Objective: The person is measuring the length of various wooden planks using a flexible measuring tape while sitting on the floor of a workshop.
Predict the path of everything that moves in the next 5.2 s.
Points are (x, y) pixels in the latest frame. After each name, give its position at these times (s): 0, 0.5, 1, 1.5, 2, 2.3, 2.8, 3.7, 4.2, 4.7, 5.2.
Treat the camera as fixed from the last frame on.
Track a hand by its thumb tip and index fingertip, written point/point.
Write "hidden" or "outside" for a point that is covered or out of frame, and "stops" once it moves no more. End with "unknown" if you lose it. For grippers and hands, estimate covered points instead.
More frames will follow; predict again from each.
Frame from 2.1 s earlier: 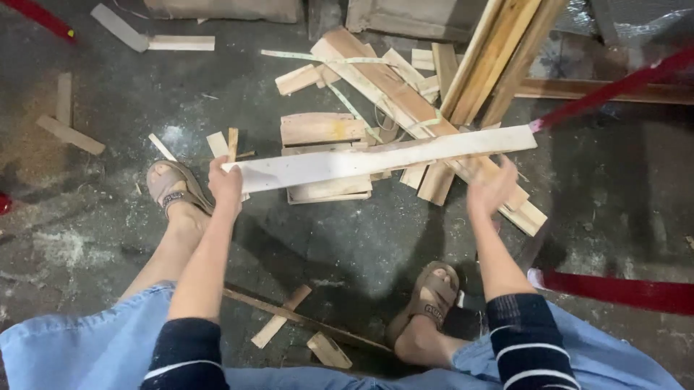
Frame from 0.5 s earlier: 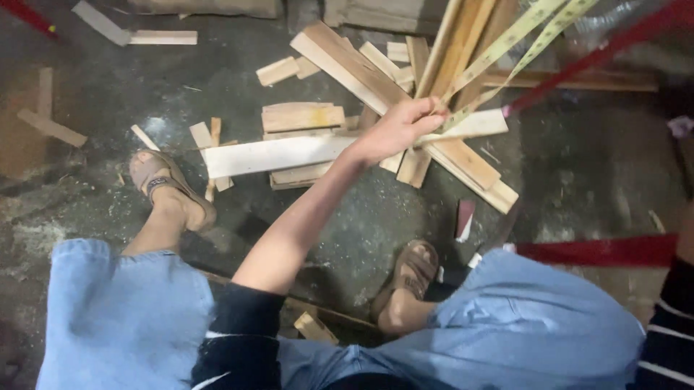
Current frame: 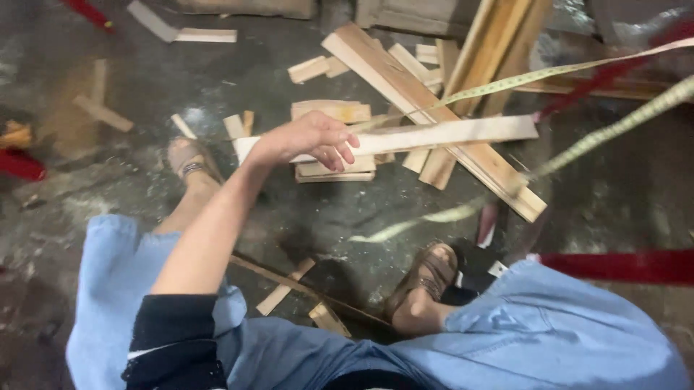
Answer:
yellow-green measuring tape: (527, 83) (531, 109) (495, 143) (473, 140) (479, 144) (492, 143) (489, 138) (481, 137) (475, 127) (470, 138) (467, 139)
left hand: (346, 134)/(354, 144) (431, 144)/(437, 145) (470, 158)/(477, 156) (459, 151)/(476, 123) (466, 128)/(472, 133) (453, 146)/(474, 123) (444, 132)/(459, 115) (405, 107)/(419, 96) (416, 118)/(423, 110) (415, 106)/(419, 115) (414, 112)/(418, 119)

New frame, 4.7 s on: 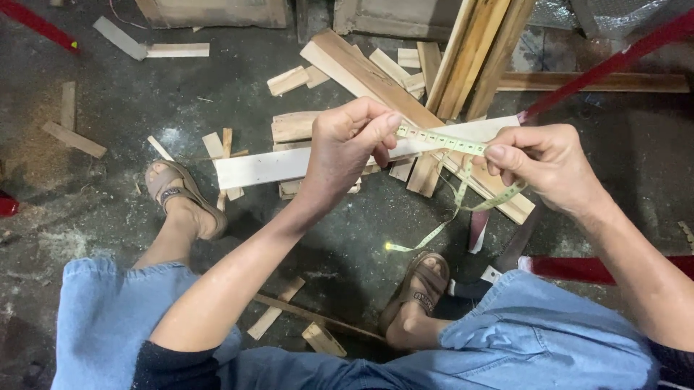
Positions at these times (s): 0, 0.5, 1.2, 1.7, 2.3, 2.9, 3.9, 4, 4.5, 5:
long white wooden plank: (301, 164) (301, 164) (301, 164) (301, 164) (311, 162) (315, 160) (347, 144) (344, 143) (343, 141) (354, 147)
yellow-green measuring tape: (455, 145) (453, 146) (377, 150) (348, 169) (342, 174) (345, 176) (360, 192) (360, 191) (376, 185) (377, 178)
left hand: (395, 119)/(400, 127) (395, 124)/(400, 131) (280, 131)/(281, 138) (206, 178)/(204, 179) (211, 187)/(207, 186) (214, 188)/(209, 185) (177, 183)/(175, 179) (169, 184)/(170, 179) (161, 186)/(161, 176) (163, 184)/(162, 179)
right hand: (491, 153)/(487, 166) (493, 157)/(489, 161) (447, 165)/(447, 175) (414, 172)/(412, 170) (396, 174)/(394, 172) (391, 177)/(392, 177) (439, 195)/(436, 192) (449, 195)/(447, 191) (489, 190)/(491, 190) (499, 179)/(495, 182)

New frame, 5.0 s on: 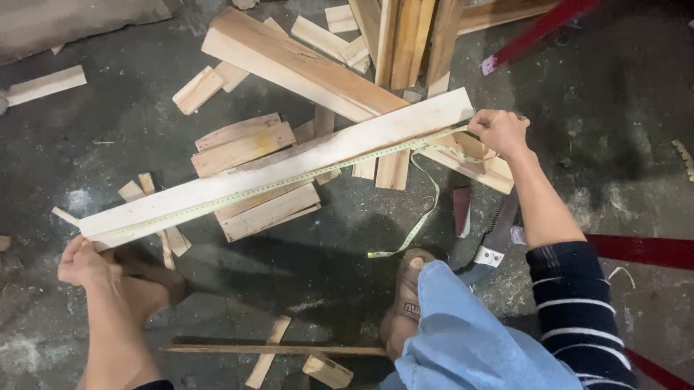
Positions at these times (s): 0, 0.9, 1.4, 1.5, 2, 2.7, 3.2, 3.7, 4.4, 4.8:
long white wooden plank: (287, 169) (282, 184) (281, 186) (281, 185) (280, 186) (283, 194) stops
yellow-green measuring tape: (336, 166) (334, 180) (331, 180) (331, 179) (328, 181) (334, 192) (339, 193) (340, 192) (356, 196) (370, 197)
left hand: (87, 242)/(82, 239) (68, 248)/(63, 239) (65, 250)/(61, 242) (64, 248)/(61, 241) (62, 248)/(61, 241) (55, 239)/(54, 235) (52, 243)/(49, 236) (52, 245)/(49, 238) (52, 246)/(50, 237) (57, 243)/(53, 234)
right hand: (477, 129)/(474, 132) (471, 149)/(473, 146) (474, 146)/(471, 144) (474, 147)/(471, 142) (472, 147)/(470, 147) (479, 171)/(476, 171) (480, 175)/(477, 167) (482, 175)/(480, 165) (511, 175)/(508, 165) (532, 185)/(528, 174)

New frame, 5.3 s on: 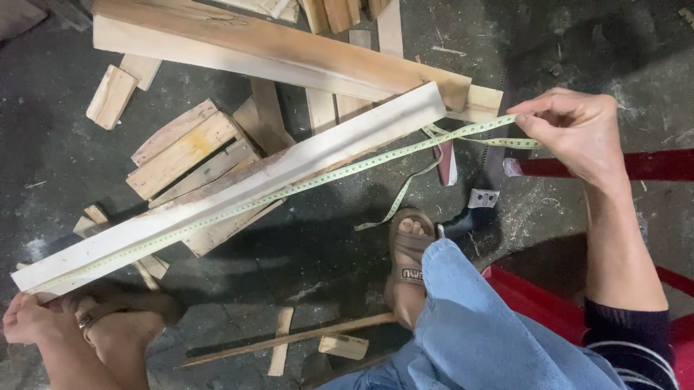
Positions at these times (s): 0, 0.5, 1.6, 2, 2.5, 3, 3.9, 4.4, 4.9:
long white wooden plank: (244, 188) (244, 187) (239, 187) (238, 189) (239, 189) (241, 190) (216, 147) stops
yellow-green measuring tape: (342, 172) (361, 177) (318, 168) (305, 169) (303, 169) (300, 174) (397, 126) (333, 143) (337, 140)
left hand: (28, 300)/(21, 292) (26, 297)/(21, 291) (20, 300)/(16, 298) (14, 307)/(13, 301) (16, 306)/(12, 301) (23, 306)/(13, 301) (376, 139)/(376, 120) (362, 170)/(361, 163) (364, 173)/(363, 165)
right hand: (521, 121)/(517, 107) (547, 154)/(549, 133) (475, 107)/(474, 99) (451, 107)/(447, 102) (450, 106)/(446, 100) (450, 108)/(446, 108) (409, 147)/(408, 135) (374, 165)/(375, 163) (373, 164)/(373, 161)

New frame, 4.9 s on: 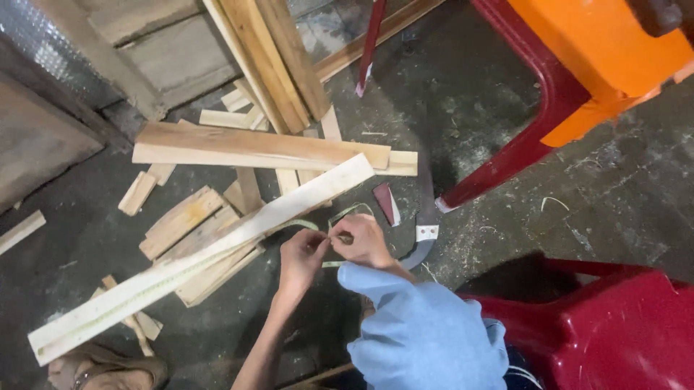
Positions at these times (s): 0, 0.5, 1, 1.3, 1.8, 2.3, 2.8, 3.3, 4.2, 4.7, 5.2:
long white wooden plank: (222, 247) (222, 247) (222, 247) (222, 247) (222, 247) (222, 247) (203, 250) (209, 255) (206, 261) stops
yellow-green measuring tape: (304, 224) (298, 223) (239, 252) (239, 255) (307, 226) (285, 231) (282, 246) (280, 249) (260, 255) (261, 257) (264, 261)
left hand: (326, 245)/(325, 240) (322, 239)/(323, 237) (320, 239)/(321, 236) (320, 240)/(321, 237) (307, 233)/(308, 240) (306, 241)/(307, 243) (331, 263)/(330, 263) (324, 261)/(323, 262) (321, 263)/(322, 265) stops
right hand: (333, 239)/(334, 238) (330, 233)/(330, 233) (331, 232)/(331, 233) (331, 237)/(330, 235) (337, 241)/(331, 219) (430, 190)/(419, 189) (311, 226)/(295, 192) (313, 225)/(284, 199) (339, 157)/(340, 135) (341, 181)/(329, 158) (341, 171)/(334, 161)

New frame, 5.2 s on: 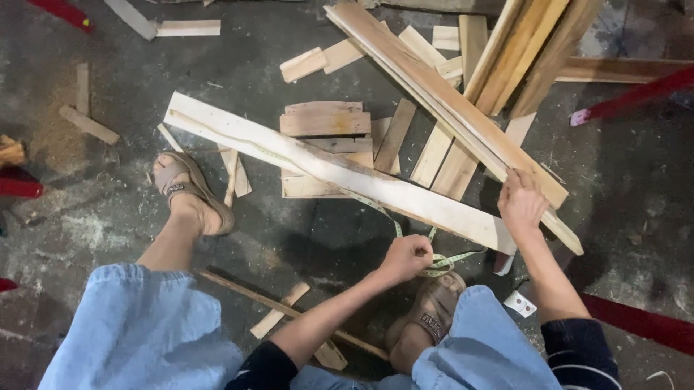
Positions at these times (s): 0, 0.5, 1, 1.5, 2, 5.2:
yellow-green measuring tape: (385, 213) (375, 206) (373, 212) (381, 217) (385, 217) (537, 196)
reddish-brown wooden plank: (455, 103) (437, 106) stops
pale yellowish wooden plank: (450, 121) (437, 142) (438, 144) (439, 141) (432, 141) (351, 216)
left hand: (428, 258)/(428, 260) (423, 257)/(425, 260) (426, 264)/(426, 265) (429, 266)/(429, 265) (431, 245)/(432, 247) (118, 154)/(119, 157)
right hand: (507, 185)/(508, 170) (508, 182)/(507, 183) (508, 169)/(510, 169) (510, 164)/(512, 164) (487, 187)/(482, 179) (672, 188)/(671, 186)

